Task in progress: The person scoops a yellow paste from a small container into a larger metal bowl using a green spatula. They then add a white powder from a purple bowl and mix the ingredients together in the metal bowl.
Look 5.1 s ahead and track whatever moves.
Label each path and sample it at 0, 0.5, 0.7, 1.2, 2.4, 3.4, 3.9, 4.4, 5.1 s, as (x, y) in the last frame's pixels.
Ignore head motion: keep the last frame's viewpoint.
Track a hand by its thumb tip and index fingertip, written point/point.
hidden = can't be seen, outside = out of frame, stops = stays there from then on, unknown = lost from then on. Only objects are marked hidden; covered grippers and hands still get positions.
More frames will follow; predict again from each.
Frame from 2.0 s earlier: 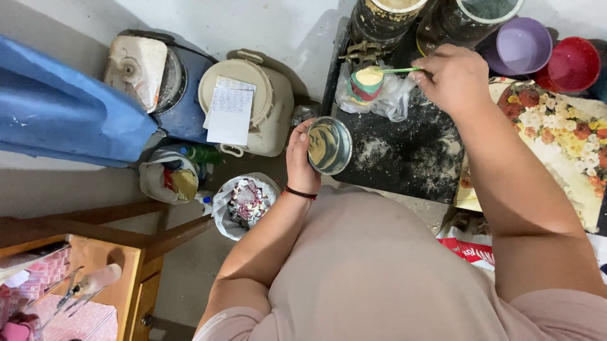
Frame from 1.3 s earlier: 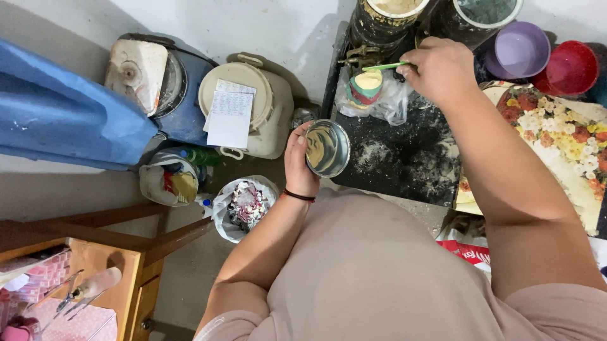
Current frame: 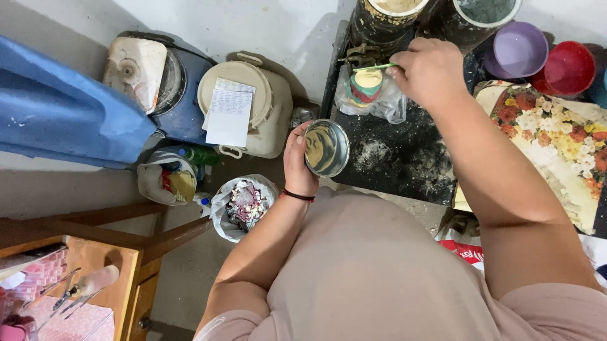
small metal mixing bowl: (325, 148) (329, 148) (329, 149) (328, 150) (331, 138) (327, 131) (330, 123) (323, 139) (320, 142)
green spatula: (379, 66) (398, 72) (402, 75) (395, 69) (344, 145) (379, 137) (351, 159) (385, 78) (393, 78)
left hand: (301, 138)/(311, 125) (305, 138)/(314, 126) (306, 138)/(315, 126) (304, 139)/(313, 127) (305, 132)/(315, 109) (301, 114)/(313, 106) (322, 123)/(311, 100) (300, 130)/(304, 118) (295, 134)/(301, 119)
right hand: (391, 69)/(398, 65) (411, 74)/(413, 65) (416, 78)/(416, 72) (409, 71)/(411, 63) (369, 156)/(362, 145) (411, 142)/(393, 134) (366, 167)/(361, 159) (403, 91)/(399, 77) (414, 89)/(408, 75)

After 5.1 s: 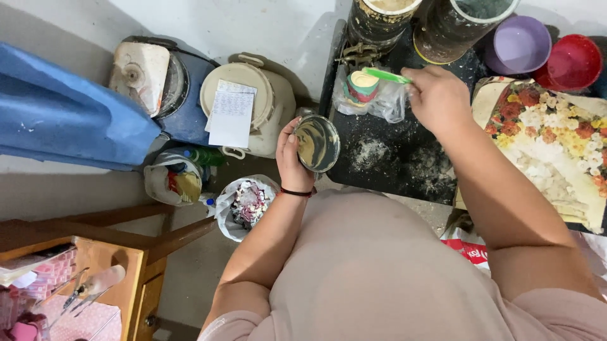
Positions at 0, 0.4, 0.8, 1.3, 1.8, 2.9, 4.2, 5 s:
small metal mixing bowl: (316, 143) (348, 140) (370, 137) (385, 141) (325, 140) (314, 59) (371, 93) (413, 154)
green spatula: (389, 77) (362, 139) (425, 153) (450, 145) outside outside (374, 77) (425, 163)
left hand: (290, 135)/(298, 120) (317, 121)/(333, 109) (350, 112)/(364, 103) (367, 116)/(381, 105) (296, 125)/(317, 110) (278, 39)/(311, 34) (354, 66)/(379, 60) (402, 127)/(415, 132)
right hand: (410, 88)/(404, 74) (394, 141)/(378, 135) (444, 166)/(443, 153) (468, 164)/(461, 161) outside outside (415, 74)/(403, 71) (448, 180)/(441, 187)

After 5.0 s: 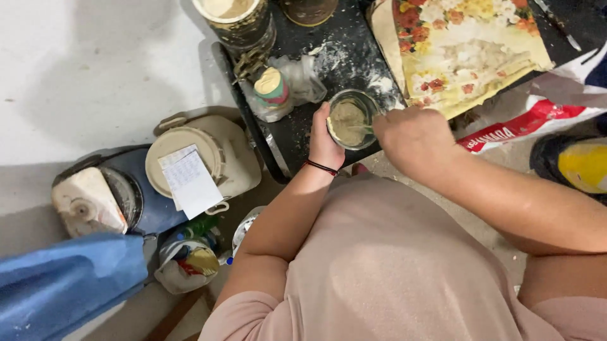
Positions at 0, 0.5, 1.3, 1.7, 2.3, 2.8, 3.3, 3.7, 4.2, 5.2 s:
small metal mixing bowl: (353, 119) (359, 108) (384, 100) (388, 97) (384, 99) (382, 100) (385, 101) (376, 106) (356, 119) (374, 101)
green spatula: (364, 126) (392, 111) (420, 96) (427, 102) (424, 106) (421, 107) (424, 108) (415, 113) (393, 120) (398, 106)
purple plastic bowl: outside outside outside (442, 21) (441, 35) (436, 36) (440, 33) outside outside hidden
left hand: (327, 105)/(341, 99) (328, 104)/(347, 90) (354, 99)/(372, 83) (360, 89)/(375, 76) (356, 89)/(372, 76) (352, 90)/(370, 78) (355, 90)/(374, 78) (343, 100)/(365, 86) (326, 116)/(344, 101) (349, 92)/(354, 78)
right hand: (393, 127)/(391, 137) (429, 16)/(421, 9) outside (476, 48)/(488, 27) (474, 60)/(486, 43) (473, 57)/(480, 44) (471, 57)/(484, 40) (424, 8)/outside outside (419, 101)/(427, 104)

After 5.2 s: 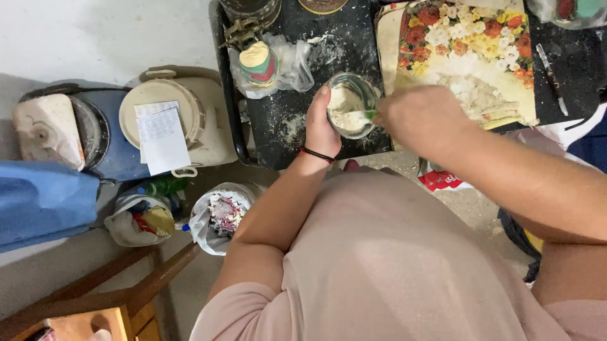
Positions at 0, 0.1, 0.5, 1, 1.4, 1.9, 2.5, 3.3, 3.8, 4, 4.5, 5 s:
small metal mixing bowl: (352, 106) (351, 108) (348, 112) (347, 112) (346, 110) (346, 105) (355, 106) (340, 95) (345, 77) (356, 75) (367, 74) (366, 77)
green spatula: (366, 116) (362, 119) (361, 126) (352, 124) (353, 121) (362, 101) (367, 102) (372, 103) (379, 87) (390, 87) (401, 90) (400, 94)
purple plastic bowl: hidden hidden hidden hidden hidden hidden hidden outside outside outside (429, 29) (432, 35)
left hand: (328, 89)/(339, 77) (326, 86)/(340, 74) (326, 88)/(343, 89) (328, 87)/(338, 87) (326, 84)/(334, 83) (328, 76)/(339, 79) (337, 85)/(348, 75) (314, 81)/(327, 71) (319, 64)/(334, 53) (331, 58)/(345, 48) (346, 57)/(360, 43) (345, 61)/(360, 47)
right hand: (386, 116)/(393, 121) (377, 118)/(387, 122) (390, 117)/(393, 133) (373, 119)/(373, 133) (376, 121)/(377, 134) (380, 104)/(383, 110) (398, 110)/(391, 113) (397, 15)/outside (411, 3)/outside (431, 27)/(451, 16) (446, 68)/(462, 56) (449, 73)/(466, 61)

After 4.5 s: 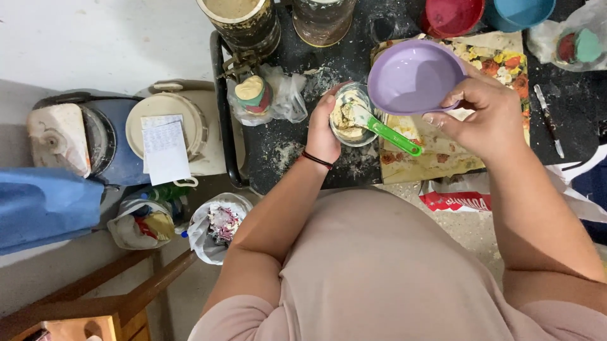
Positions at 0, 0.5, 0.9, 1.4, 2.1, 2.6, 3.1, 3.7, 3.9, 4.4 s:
small metal mixing bowl: (356, 115) (354, 118) (352, 119) (351, 119) (347, 125) (331, 127) (343, 131) (324, 131) (334, 135) (335, 135)
green spatula: (388, 133) (387, 137) (384, 137) (384, 137) (379, 143) (363, 139) (332, 136) (328, 156) (345, 134) (331, 159)
purple plastic bowl: (416, 78) (417, 86) (412, 89) (411, 89) (407, 22) (385, 33) stops
left hand: (334, 100)/(350, 84) (334, 103)/(350, 88) (331, 104)/(347, 88) (331, 103)/(347, 87) (325, 110)/(342, 97) (304, 114)/(322, 100) (320, 110)/(333, 90) (301, 120)/(294, 99) (307, 123)/(322, 101) (311, 116)/(331, 111)
right hand: (433, 115)/(448, 105) (434, 122)/(449, 114) (429, 124)/(445, 116) (428, 121)/(441, 115) (409, 55)/(425, 58) (391, 45)/(399, 24) (350, 124)/(357, 130) (342, 161)/(349, 172) (361, 147)/(365, 141) (365, 173)/(348, 164)

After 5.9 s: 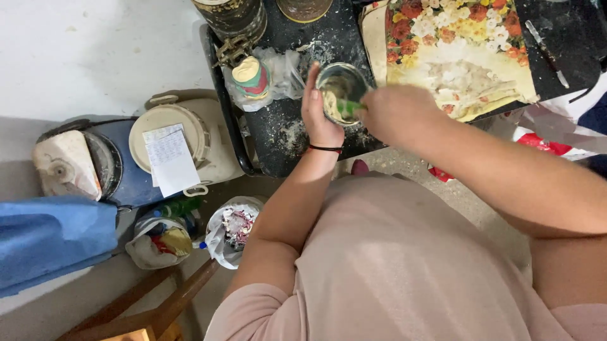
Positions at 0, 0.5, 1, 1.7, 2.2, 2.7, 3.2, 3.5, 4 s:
small metal mixing bowl: (341, 95) (337, 95) (332, 92) (334, 90) (331, 89) (334, 96) (354, 98) (369, 95) (343, 78)
green spatula: (350, 106) (346, 84) (344, 102) (354, 92) (392, 88) (387, 92) (360, 77) (359, 69) (345, 83)
left hand: (315, 89)/(315, 64) (310, 87)/(321, 67) (304, 82)/(313, 64) (299, 77)/(317, 63) (299, 78)/(322, 70) (301, 78)/(332, 74) (335, 101)/(334, 68) (347, 79)/(352, 55) (316, 73)/(324, 52)
right hand: (362, 111)/(372, 118) (374, 86)/(380, 95) (375, 116)/(377, 120) (385, 94)/(377, 94) (419, 99)/(410, 85) (414, 102)/(404, 88) (429, 72)/(387, 57) (385, 45)/(368, 46) (374, 91)/(364, 80)

